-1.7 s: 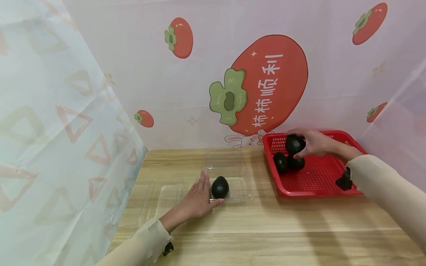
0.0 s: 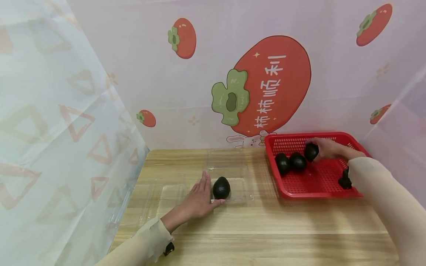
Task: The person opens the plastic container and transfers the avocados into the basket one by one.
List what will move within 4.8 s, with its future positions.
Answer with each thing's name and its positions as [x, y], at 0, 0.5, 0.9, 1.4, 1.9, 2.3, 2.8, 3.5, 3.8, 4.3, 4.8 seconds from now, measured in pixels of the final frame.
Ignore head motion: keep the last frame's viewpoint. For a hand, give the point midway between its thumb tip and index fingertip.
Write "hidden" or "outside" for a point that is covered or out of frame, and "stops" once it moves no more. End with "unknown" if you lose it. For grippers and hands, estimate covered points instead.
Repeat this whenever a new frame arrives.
dark green avocado: [312, 152] [313, 155] [313, 157] [312, 159] [314, 161] stops
right hand: [310, 155] [311, 158] [311, 161] [311, 164] [310, 160] [310, 155] [305, 155] [294, 155] [291, 155] [280, 156] [270, 158]

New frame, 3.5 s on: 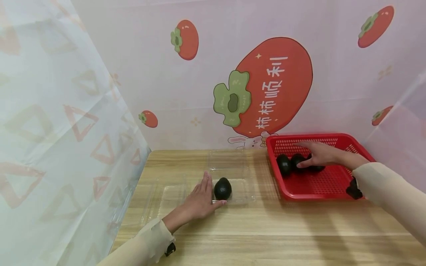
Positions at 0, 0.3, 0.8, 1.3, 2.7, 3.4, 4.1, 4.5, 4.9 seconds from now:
right hand: [296, 156] [293, 156] [282, 157] [271, 159] [239, 178] [232, 184] [225, 189] [223, 191] [221, 192]

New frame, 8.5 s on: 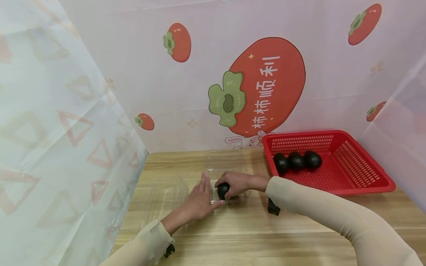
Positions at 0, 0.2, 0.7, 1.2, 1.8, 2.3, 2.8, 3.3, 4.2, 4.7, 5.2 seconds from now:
dark green avocado: [225, 191] [226, 191] [226, 190] [226, 188] [227, 183] [230, 179] [235, 176] [244, 170] [265, 160] [276, 157] [285, 159]
right hand: [220, 194] [220, 196] [220, 195] [220, 192] [219, 186] [223, 181] [228, 177] [237, 172] [259, 162] [270, 159] [281, 163]

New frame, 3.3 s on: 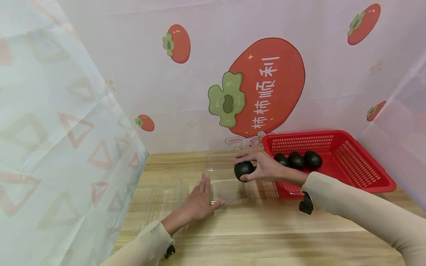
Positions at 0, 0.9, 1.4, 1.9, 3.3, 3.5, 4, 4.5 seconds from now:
dark green avocado: [244, 171] [265, 161] [276, 157] [285, 160] [305, 177] [306, 179] stops
right hand: [237, 172] [259, 162] [270, 159] [281, 163] [301, 184] stops

